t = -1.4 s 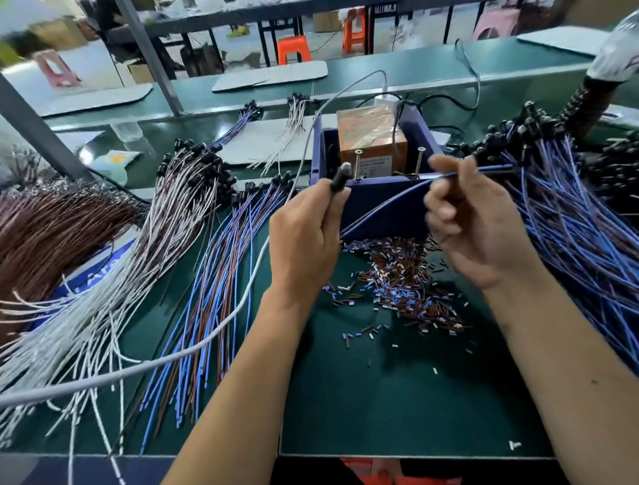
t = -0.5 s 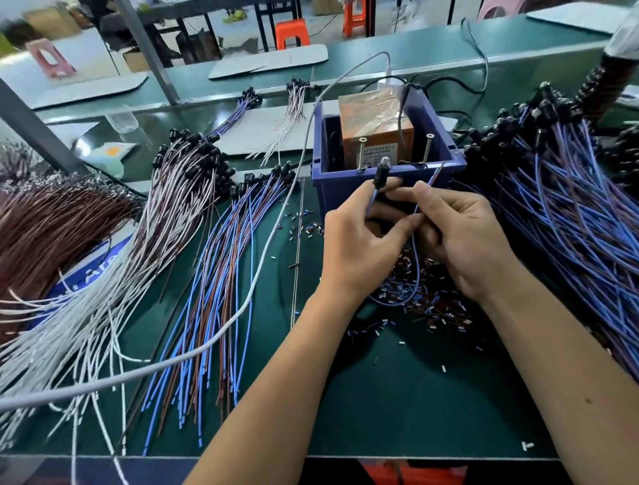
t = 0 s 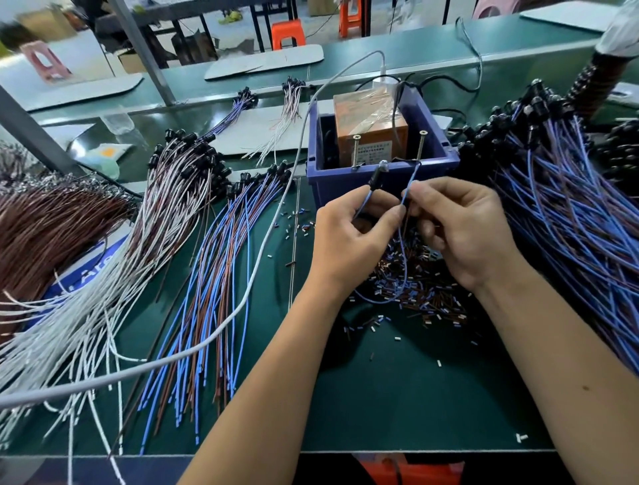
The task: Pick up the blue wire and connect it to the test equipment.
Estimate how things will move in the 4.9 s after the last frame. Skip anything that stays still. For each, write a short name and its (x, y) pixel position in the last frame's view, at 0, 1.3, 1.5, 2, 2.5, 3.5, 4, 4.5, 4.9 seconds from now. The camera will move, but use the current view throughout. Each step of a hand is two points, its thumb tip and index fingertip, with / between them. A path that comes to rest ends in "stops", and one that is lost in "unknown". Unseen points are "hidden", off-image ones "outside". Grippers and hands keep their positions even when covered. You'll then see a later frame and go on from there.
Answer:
blue and brown wire with small lamp: (384, 215) (376, 212) (364, 206) (362, 218) (358, 227) (359, 232) (484, 196) (600, 10) (636, 73)
left hand: (394, 211)/(395, 214) (399, 213)/(397, 229) (391, 201)/(392, 215) (358, 183)/(362, 191) (335, 180)/(341, 177) (333, 180)/(340, 177) (488, 127)/(498, 135) outside outside
right hand: (413, 185)/(409, 195) (451, 165)/(441, 174) (426, 171)/(417, 193) (441, 167)/(433, 179) (446, 164)/(435, 160) (451, 165)/(438, 159) (616, 130)/(601, 127) outside outside

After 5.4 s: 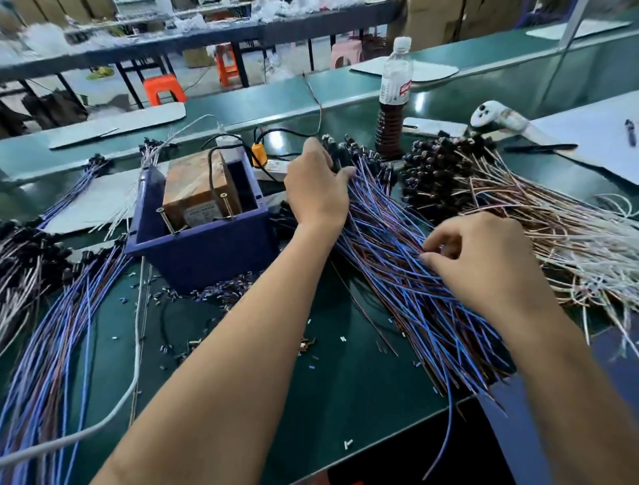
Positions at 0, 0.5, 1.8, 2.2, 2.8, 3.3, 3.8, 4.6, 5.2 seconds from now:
blue and brown wire with small lamp: hidden hidden (94, 303) (88, 288) (160, 268) (225, 250) (231, 256) stops
left hand: (354, 166)/(326, 166) (327, 212)/(322, 239) (84, 240)/(81, 253) (11, 208)/(16, 203) (71, 160)/(85, 173) (218, 251)/(216, 274) (231, 262)/(238, 272) stops
right hand: (417, 253)/(424, 255) (324, 241)/(326, 243) (111, 306)/(121, 318) (79, 296)/(55, 312) (231, 253)/(217, 263) (234, 250)/(244, 253) (240, 244)/(238, 248) (244, 248)/(246, 258) (240, 248)/(249, 261)

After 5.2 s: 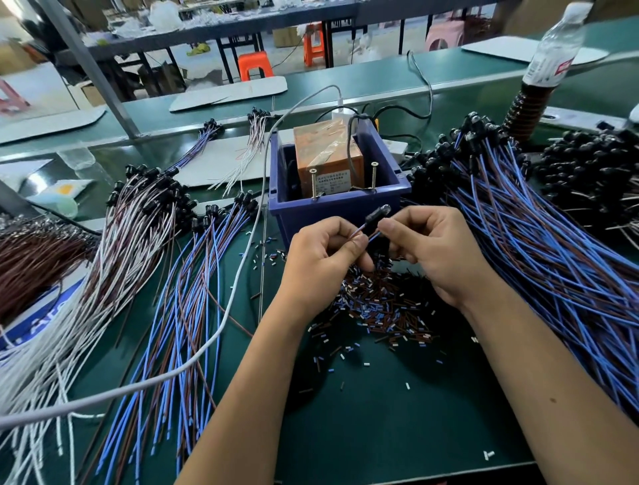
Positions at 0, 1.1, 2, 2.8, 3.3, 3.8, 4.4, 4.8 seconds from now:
blue and brown wire with small lamp: (361, 230) (333, 277) (334, 283) (529, 138) (626, 45) (547, 196) hidden hidden
left hand: (365, 237)/(365, 248) (287, 207)/(291, 209) (295, 208)/(304, 211) (533, 71)/(543, 87) (530, 12)/(552, 14) (536, 119)/(503, 147) (306, 236)/(283, 268) (208, 236)/(202, 241)
right hand: (377, 223)/(381, 238) (391, 197)/(394, 200) (397, 196)/(386, 186) (573, 152)/(561, 113) outside (582, 259)/(596, 221) (310, 287)/(313, 286) (203, 306)/(229, 302)

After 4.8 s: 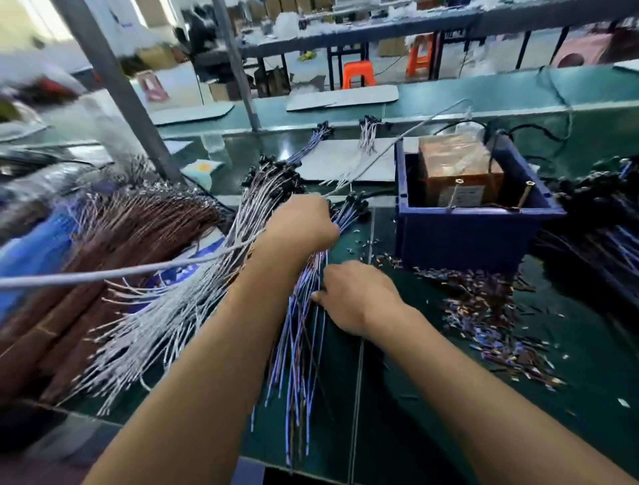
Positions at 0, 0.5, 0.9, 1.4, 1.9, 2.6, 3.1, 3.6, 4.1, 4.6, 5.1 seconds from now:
blue and brown wire with small lamp: hidden hidden (327, 242) (357, 189) (460, 244) (469, 273) (474, 267) (476, 257) (466, 238) (459, 261) (435, 254)
left hand: (326, 227)/(319, 230) (322, 224)/(324, 218) (334, 178)/(332, 187) (301, 86)/(311, 101) (440, 166)/(433, 180) (467, 274)/(473, 268) (481, 265)/(487, 274) (481, 258)/(480, 273) (478, 233)/(484, 251) (438, 216)/(445, 216) (431, 214)/(440, 216)
right hand: (312, 290)/(335, 292) (333, 308)/(337, 310) (319, 274)/(323, 276) (364, 223)/(334, 256) (491, 250)/(482, 265) (497, 259)/(499, 264) (495, 263)/(500, 263) (516, 245)/(522, 268) (539, 227)/(536, 246) (572, 219)/(563, 226) (550, 219)/(541, 215)

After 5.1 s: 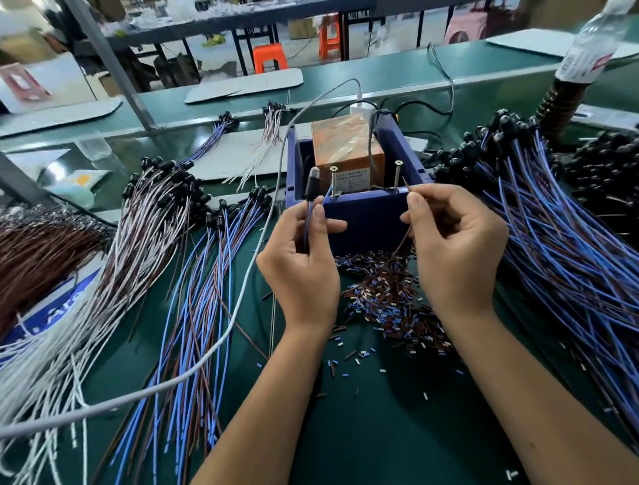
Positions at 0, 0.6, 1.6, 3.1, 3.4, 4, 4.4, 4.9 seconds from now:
blue and brown wire with small lamp: (324, 245) (322, 245) (466, 192) (582, 217) hidden hidden hidden hidden
left hand: (313, 205)/(322, 205) (306, 209)/(321, 209) (455, 143)/(481, 158) (562, 149)/(527, 196) (447, 203)/(438, 240) (192, 245)/(186, 251) (213, 240)/(211, 237) (215, 242)/(217, 242)
right hand: (420, 194)/(412, 192) (419, 192)/(408, 189) (565, 175)/(552, 161) (609, 222)/(611, 214) (457, 218)/(464, 220) (200, 289)/(232, 288) (236, 286)/(246, 295) (219, 289)/(238, 300)

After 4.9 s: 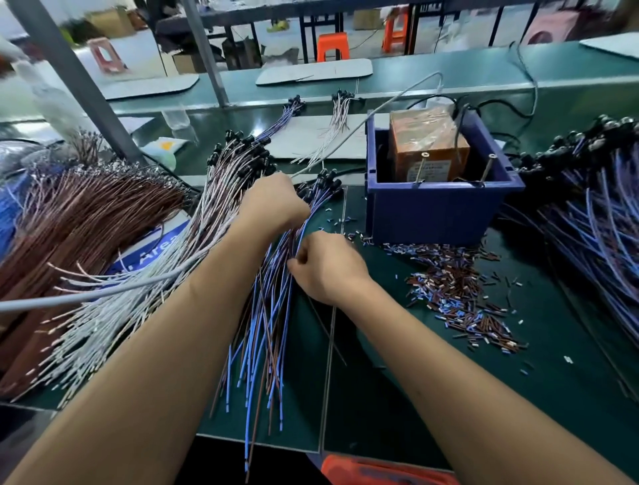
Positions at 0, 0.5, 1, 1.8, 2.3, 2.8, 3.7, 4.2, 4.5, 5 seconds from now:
blue and brown wire with small lamp: (298, 245) (317, 197) (467, 200) (442, 230) (428, 229) (414, 217) (391, 227) (389, 227) stops
left hand: (288, 214)/(288, 215) (290, 121)/(281, 120) (473, 193)/(463, 192) (455, 229)/(447, 230) (442, 226)/(432, 247) (427, 212)/(427, 230) (388, 195)/(393, 193) (397, 193)/(405, 196) (396, 195)/(405, 198) (394, 195)/(404, 202)
right hand: (289, 257)/(305, 270) (320, 210)/(311, 241) (450, 220)/(450, 231) (460, 218)/(457, 222) (473, 204)/(475, 229) (500, 196)/(494, 208) (494, 193)/(486, 193) (503, 190)/(490, 196) (505, 189)/(494, 195) (501, 189)/(487, 194)

